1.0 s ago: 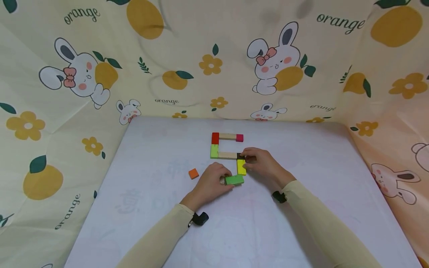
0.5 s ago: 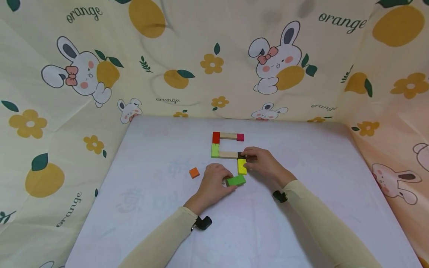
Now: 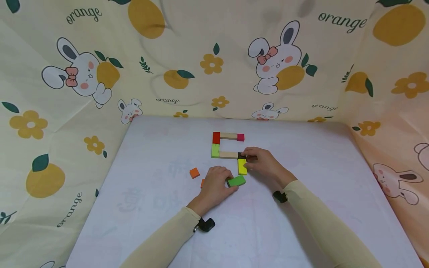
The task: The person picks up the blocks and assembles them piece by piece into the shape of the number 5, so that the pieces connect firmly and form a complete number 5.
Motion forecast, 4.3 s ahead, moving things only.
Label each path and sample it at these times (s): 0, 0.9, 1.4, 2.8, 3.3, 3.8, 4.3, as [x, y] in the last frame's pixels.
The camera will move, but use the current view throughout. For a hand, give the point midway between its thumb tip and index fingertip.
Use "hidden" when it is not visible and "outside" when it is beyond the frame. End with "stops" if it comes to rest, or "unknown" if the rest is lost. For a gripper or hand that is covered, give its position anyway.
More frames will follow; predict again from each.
left hand: [239, 184] [241, 184] [241, 184] [240, 184] [241, 180] [227, 177] [222, 177]
right hand: [247, 160] [247, 160] [246, 161] [248, 159] [252, 169] [251, 184] [250, 185]

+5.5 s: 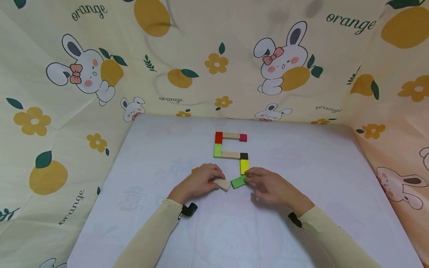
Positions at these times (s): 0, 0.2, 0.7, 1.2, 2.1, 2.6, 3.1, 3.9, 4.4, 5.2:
left hand: [226, 183] [227, 183] [227, 183] [228, 183] [228, 183] [228, 183] [228, 183] [207, 168] [201, 172] [205, 171]
right hand: [253, 186] [253, 186] [252, 186] [252, 186] [252, 185] [252, 186] [251, 185] [242, 191] stops

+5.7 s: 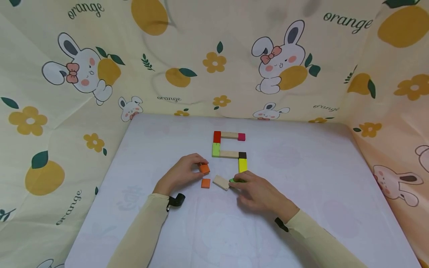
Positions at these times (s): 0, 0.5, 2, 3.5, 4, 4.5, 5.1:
left hand: [210, 170] [216, 171] [216, 174] [216, 172] [208, 179] [208, 185] [209, 186]

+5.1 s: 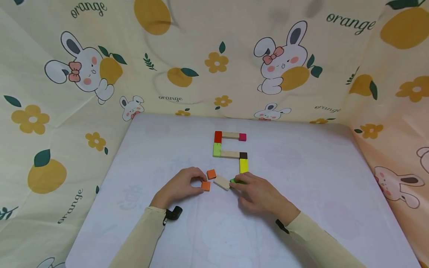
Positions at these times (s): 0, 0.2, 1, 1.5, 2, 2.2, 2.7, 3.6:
orange square block: [206, 186] [206, 185] [205, 169] [207, 163] stops
left hand: [210, 186] [209, 185] [209, 170] [211, 164] stops

